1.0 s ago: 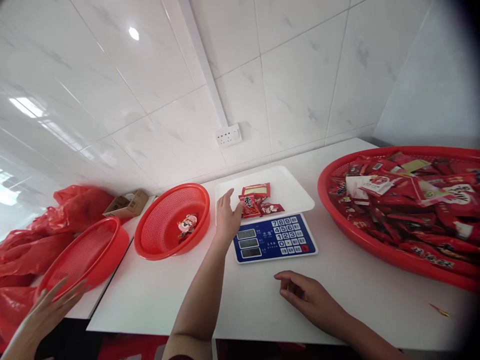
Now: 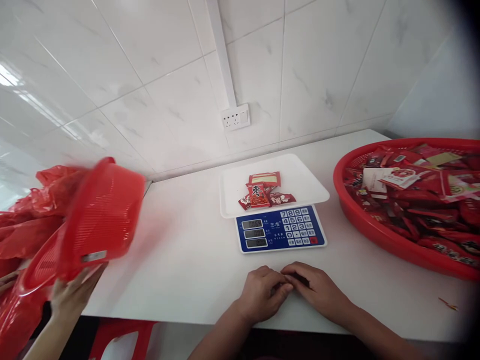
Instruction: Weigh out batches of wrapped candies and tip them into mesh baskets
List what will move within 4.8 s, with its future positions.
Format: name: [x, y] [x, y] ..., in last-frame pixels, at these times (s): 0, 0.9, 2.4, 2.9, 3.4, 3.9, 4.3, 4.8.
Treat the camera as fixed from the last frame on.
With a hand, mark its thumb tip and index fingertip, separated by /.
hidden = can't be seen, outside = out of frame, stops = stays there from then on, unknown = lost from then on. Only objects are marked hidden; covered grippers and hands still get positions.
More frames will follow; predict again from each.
red packet with a yellow label: [265, 180] [265, 180] [260, 174] [247, 184] [256, 177] [262, 176] stops
dark red candy with a white label: [282, 198] [274, 193] hidden hidden [287, 191] stops
slim red candy packet: hidden hidden hidden hidden hidden [268, 192] [286, 191] [309, 254]
left hand: [288, 286]/[290, 288] [280, 280]/[282, 283] [282, 282]/[282, 281] [281, 283]/[282, 282] [282, 284]/[282, 283] [280, 283]/[282, 282] [280, 282]/[283, 283] [120, 150]/[65, 121]
right hand: [286, 274]/[281, 278] [273, 195]/[267, 184] [255, 189]/[243, 191] [246, 185]/[246, 185] [261, 174]/[264, 174] [269, 197]/[268, 195] [286, 190]/[289, 188] [310, 259]/[308, 256]

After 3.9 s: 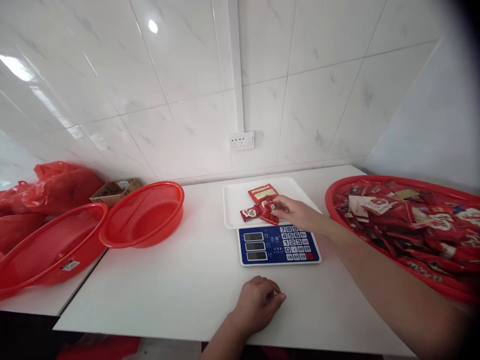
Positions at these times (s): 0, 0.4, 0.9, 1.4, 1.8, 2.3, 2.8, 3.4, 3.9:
red mesh basket: [143, 215] [143, 215] [143, 215] [143, 215] [143, 215] [143, 215] [156, 215] [183, 215] [183, 215]
dark red candy with a white label: [250, 213] [250, 213] [250, 213] [250, 213] [250, 213] [250, 213] [250, 213] [250, 213] [236, 200]
slim red candy packet: [273, 206] [287, 208] [308, 268] [305, 282] stops
left hand: [281, 296]/[282, 296] [280, 295]/[283, 297] [153, 152]/[118, 123] [240, 180]/[236, 171] [294, 218]/[289, 200] [287, 202]/[277, 189] unknown
right hand: [274, 210]/[272, 208] [288, 207]/[289, 205] [309, 272]/[306, 270] [307, 285]/[304, 284] stops

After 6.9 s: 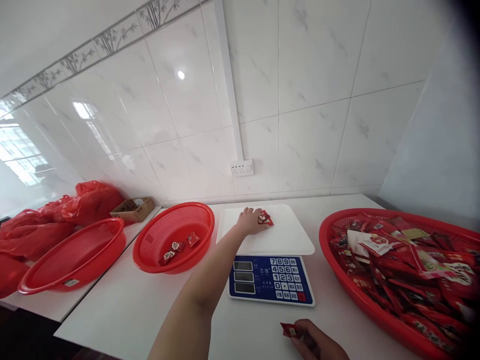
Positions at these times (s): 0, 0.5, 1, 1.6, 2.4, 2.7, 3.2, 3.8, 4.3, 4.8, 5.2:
red packet with a yellow label: [263, 218] [233, 211] [207, 226] [177, 244] stops
slim red candy packet: hidden hidden [292, 332] [414, 275] hidden hidden hidden hidden hidden hidden hidden
square red packet with a gold emblem: hidden hidden hidden hidden [393, 251] [408, 257] [370, 240] [260, 224] stops
left hand: [269, 226]/[262, 212] [233, 217]/[231, 203] [200, 253]/[199, 242] [227, 272]/[230, 260] [283, 327]/[291, 333] [282, 324]/[290, 330] [280, 324]/[289, 328] [277, 321]/[286, 325] [278, 319]/[285, 323] [280, 321]/[287, 325] [279, 321]/[287, 327]

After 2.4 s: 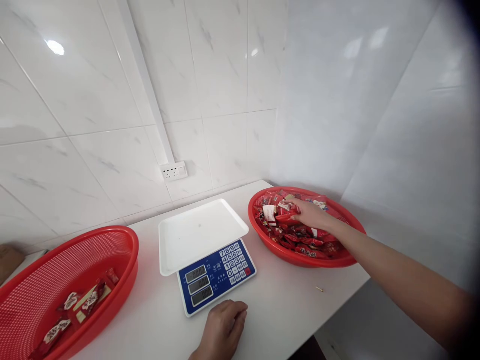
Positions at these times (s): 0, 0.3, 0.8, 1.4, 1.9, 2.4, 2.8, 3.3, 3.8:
square red packet with a gold emblem: [285, 213] [292, 213] [276, 210] [204, 226] stops
right hand: [295, 215]/[285, 201] [297, 206]/[292, 194] [280, 200]/[278, 195] [263, 199]/[261, 197] [278, 234]/[280, 230] [277, 241]/[276, 232] [275, 239]/[270, 231] [286, 220]/[284, 216] unknown

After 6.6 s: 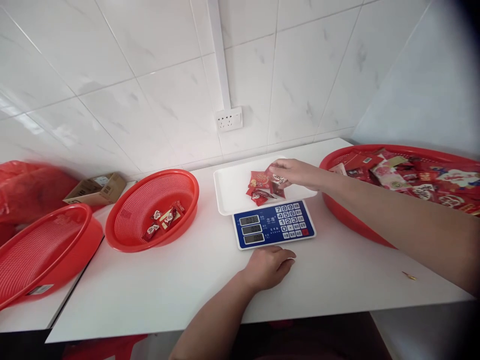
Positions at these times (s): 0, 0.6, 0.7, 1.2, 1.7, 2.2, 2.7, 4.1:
red mesh basket with a sticker: [45, 255] [45, 255] [45, 255] [45, 255] [45, 255] [45, 255] [138, 203] [155, 217]
left hand: [291, 262]/[296, 258] [292, 262]/[297, 259] [292, 263]/[297, 260] [297, 267]/[301, 264] [289, 223]/[288, 213] [282, 189]/[273, 178] [186, 203]/[174, 193] [222, 183]/[224, 181]
right hand: [267, 172]/[268, 174] [278, 188]/[268, 176] [289, 194]/[280, 188] [299, 249]/[311, 265] [299, 251]/[306, 266] [301, 256]/[304, 268] stops

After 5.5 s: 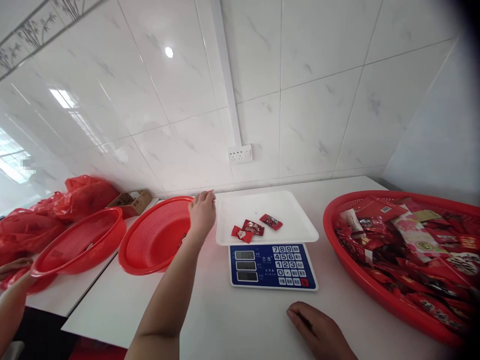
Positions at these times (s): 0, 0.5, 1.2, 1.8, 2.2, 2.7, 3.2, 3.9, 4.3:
square red packet with a gold emblem: [201, 203] [170, 239] stops
bunch of small red candies: [255, 228] [260, 225] [269, 228] [182, 221] [183, 237] stops
left hand: [216, 203]/[220, 199] [262, 230]/[257, 221] [281, 231]/[273, 221] [188, 217]/[184, 213] [229, 255]/[227, 235] [281, 305]/[284, 284] [278, 301]/[281, 282] [278, 304]/[286, 297] [279, 306]/[286, 302]
right hand: [288, 311]/[291, 325] [289, 311]/[291, 323] [289, 311]/[291, 323] [288, 314]/[289, 323] [321, 306]/[318, 312] [371, 252]/[373, 251] [362, 253]/[364, 248] unknown

